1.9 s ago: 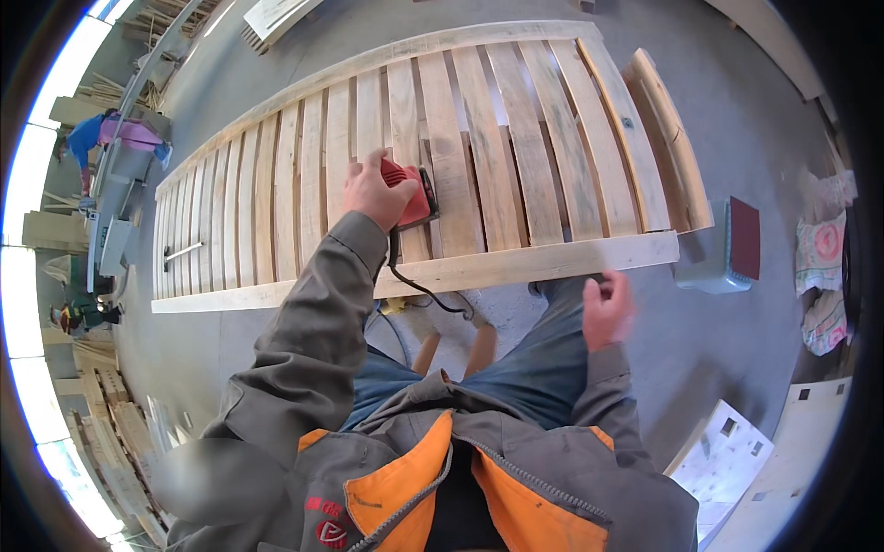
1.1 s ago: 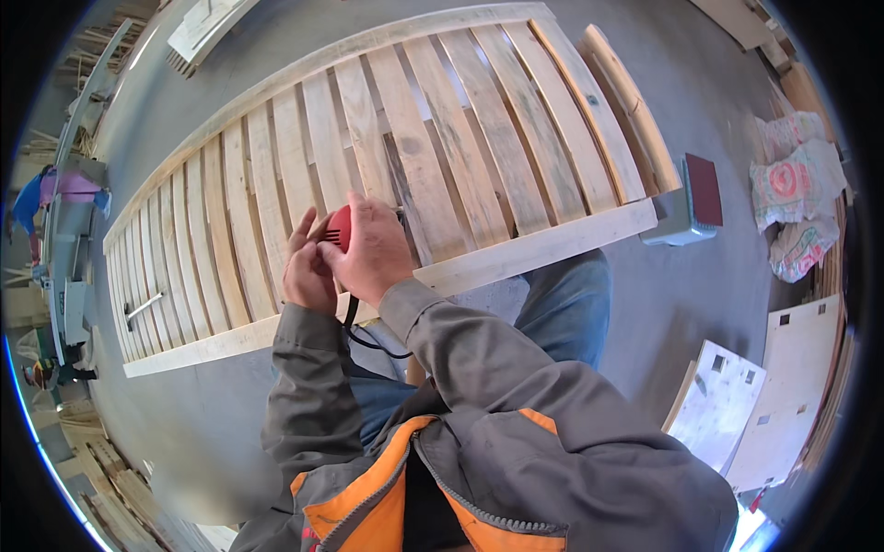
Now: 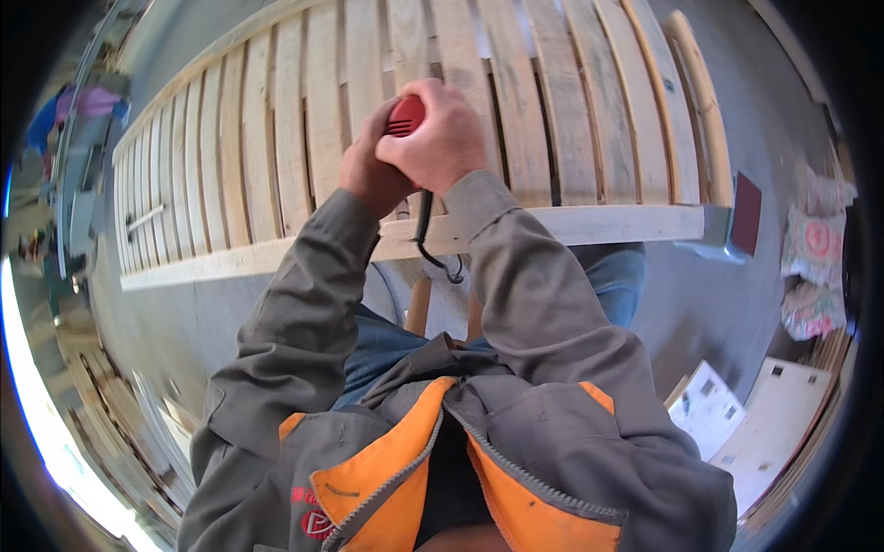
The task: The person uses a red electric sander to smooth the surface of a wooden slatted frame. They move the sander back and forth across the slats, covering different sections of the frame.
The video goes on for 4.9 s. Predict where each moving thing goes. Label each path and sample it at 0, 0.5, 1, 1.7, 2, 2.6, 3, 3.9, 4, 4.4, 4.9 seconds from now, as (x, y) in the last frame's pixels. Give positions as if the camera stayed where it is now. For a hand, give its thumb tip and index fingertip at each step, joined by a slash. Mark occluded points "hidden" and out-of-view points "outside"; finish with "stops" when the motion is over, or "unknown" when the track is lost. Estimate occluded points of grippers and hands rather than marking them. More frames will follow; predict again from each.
red electric sander: (406, 119) (440, 154) (452, 152) (465, 162) (453, 123) (462, 130) (448, 69) (450, 77) (453, 95) (459, 162) (446, 83)
left hand: (438, 171)/(401, 104) (451, 194)/(428, 131) (455, 188)/(436, 132) (458, 191)/(447, 136) (453, 162)/(439, 106) (455, 167)/(440, 108) (446, 108)/(433, 55) (449, 113)/(432, 62) (449, 129)/(435, 78) (456, 200)/(445, 138) (448, 128)/(431, 67)
right hand: (389, 136)/(408, 97) (417, 166)/(434, 122) (430, 167)/(443, 126) (442, 174)/(454, 130) (430, 138)/(446, 96) (440, 144)/(452, 103) (425, 79)/(439, 45) (431, 88)/(444, 55) (433, 106)/(447, 70) (438, 177)/(452, 135) (425, 98)/(438, 63)

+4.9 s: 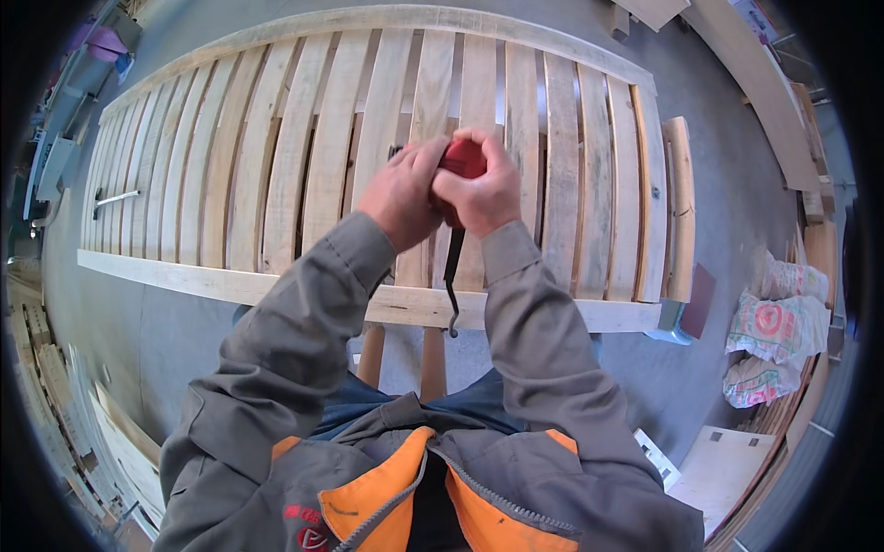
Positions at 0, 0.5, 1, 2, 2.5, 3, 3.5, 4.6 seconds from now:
red electric sander: (460, 163) (463, 89) (457, 156) (455, 168) (465, 112) (466, 118) (455, 200) (460, 148)
left hand: (449, 205)/(451, 143) (457, 129)/(457, 77) (450, 193)/(451, 140) (448, 204)/(449, 146) (454, 147)/(457, 93) (455, 147)/(459, 100) (444, 226)/(447, 177) (449, 182)/(453, 131)
right hand: (438, 174)/(458, 139) (446, 92)/(463, 68) (439, 167)/(458, 133) (437, 180)/(456, 142) (446, 121)/(466, 88) (446, 127)/(466, 95) (437, 213)/(456, 173) (441, 159)/(460, 123)

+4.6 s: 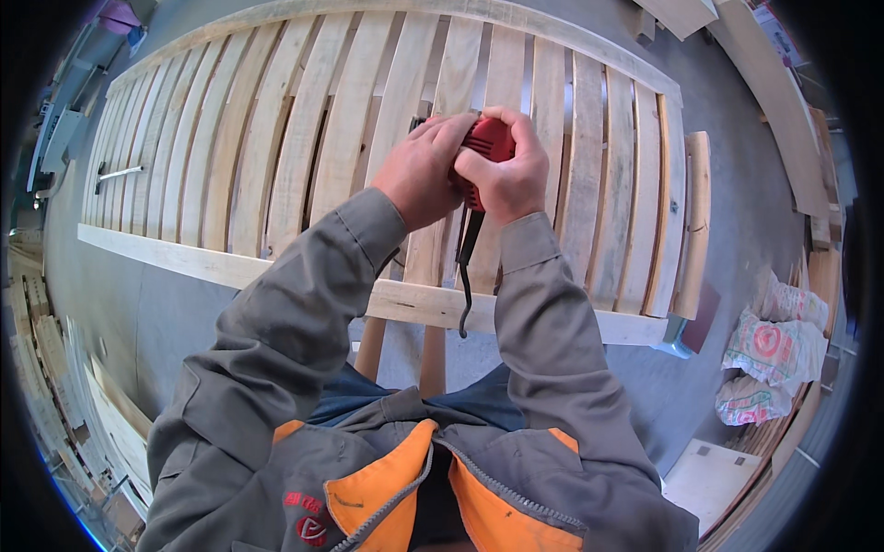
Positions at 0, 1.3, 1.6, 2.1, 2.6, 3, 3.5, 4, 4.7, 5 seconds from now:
red electric sander: (483, 144) (485, 166) (472, 211) (440, 243) (436, 157) (443, 118) (421, 219) (412, 223) (383, 238) (383, 234)
left hand: (469, 178)/(478, 125) (472, 197)/(482, 145) (461, 244)/(469, 191) (445, 271)/(439, 219) (411, 201)/(398, 141) (325, 322)/(316, 290) (329, 341)/(321, 312) (359, 359)/(355, 331) (346, 340)/(340, 312) (348, 348)/(339, 320)
right hand: (464, 154)/(486, 117) (468, 177)/(490, 138) (456, 224)/(478, 184) (423, 254)/(447, 209) (438, 133)/(465, 108) (432, 94)/(459, 71) (415, 205)/(440, 167) (402, 211)/(429, 174) (380, 235)/(400, 190) (374, 241)/(399, 191)

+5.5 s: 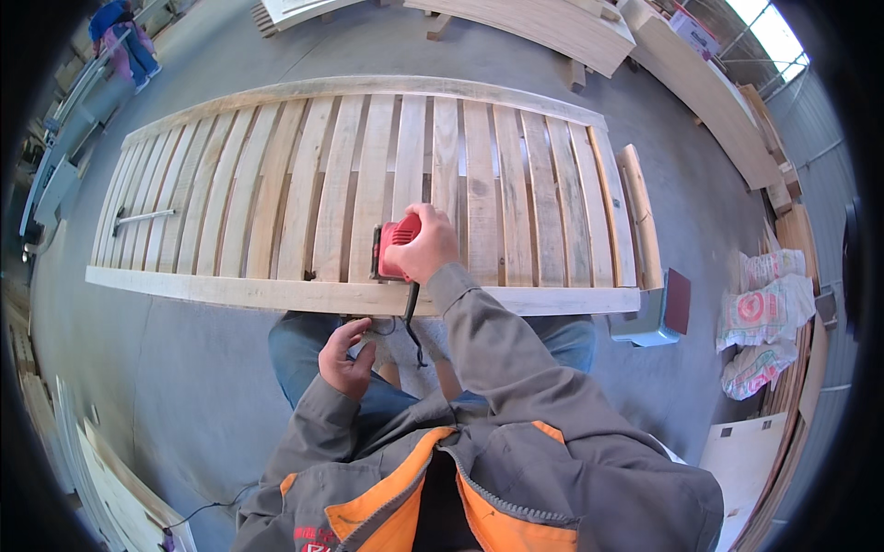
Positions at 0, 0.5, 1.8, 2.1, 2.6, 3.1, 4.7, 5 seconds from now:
red electric sander: (395, 244) (403, 236) (415, 145) (420, 115) (425, 97) (427, 104) (430, 252) (431, 241)
left hand: (373, 345)/(368, 320) (378, 314)/(373, 289) (314, 365)/(308, 347) stops
right hand: (394, 247)/(410, 213) (399, 238)/(418, 204) (419, 134)/(431, 115) (426, 102)/(435, 87) (432, 80)/(441, 67) (436, 89)/(445, 74) (440, 262)/(450, 229) (445, 247)/(455, 218)

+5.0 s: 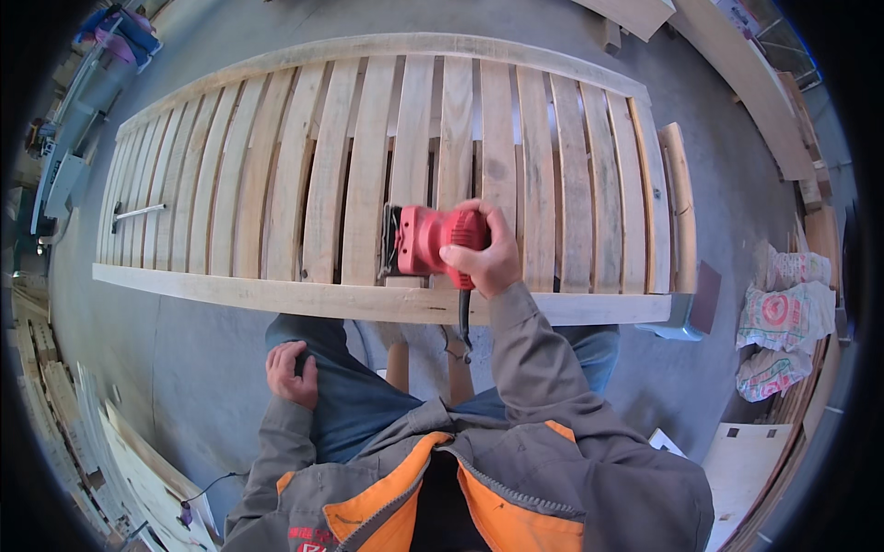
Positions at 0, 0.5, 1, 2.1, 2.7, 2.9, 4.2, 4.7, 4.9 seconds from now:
red electric sander: (431, 241) (438, 151) (442, 91) (438, 244) (443, 231) (413, 224) (392, 155) (394, 94) (396, 71)
right hand: (447, 250)/(461, 211) (454, 145)/(470, 117) (460, 78)/(470, 59) (460, 250)/(473, 210) (467, 239)/(483, 196) (440, 231)/(458, 186) (404, 155)/(421, 126) (408, 82)/(423, 63) (410, 56)/(421, 41)

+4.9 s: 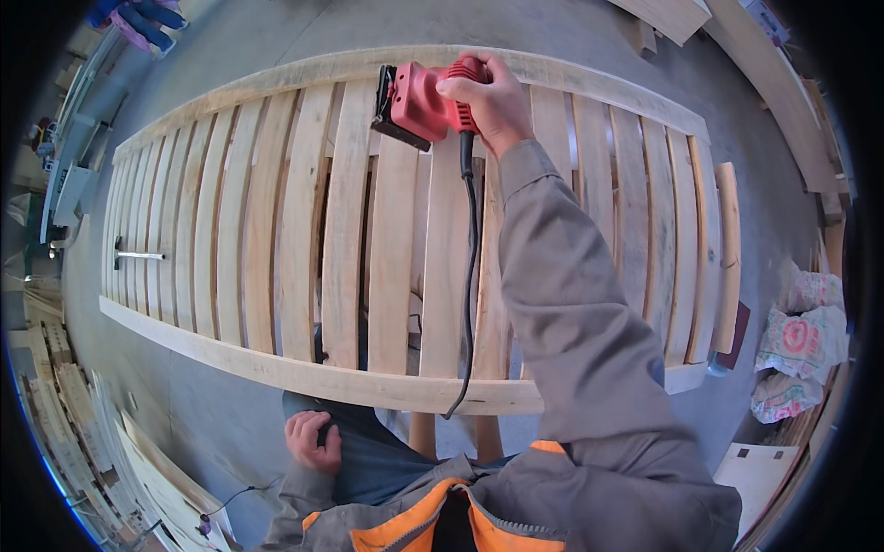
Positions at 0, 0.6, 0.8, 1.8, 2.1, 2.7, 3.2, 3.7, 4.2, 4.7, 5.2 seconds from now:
red electric sander: (424, 102) (424, 99) (426, 115) (418, 329) (414, 353) (422, 216) (426, 146) (425, 88) (424, 100) (427, 237) (422, 335)
right hand: (444, 85)/(457, 60) (443, 81)/(456, 56) (446, 100)/(458, 72) (433, 341)/(447, 288) (429, 366)/(445, 317) (441, 217)/(455, 173) (445, 138)/(460, 105) (445, 71)/(459, 48) (444, 85)/(456, 59) (447, 242)/(461, 191) (440, 353)/(455, 298)

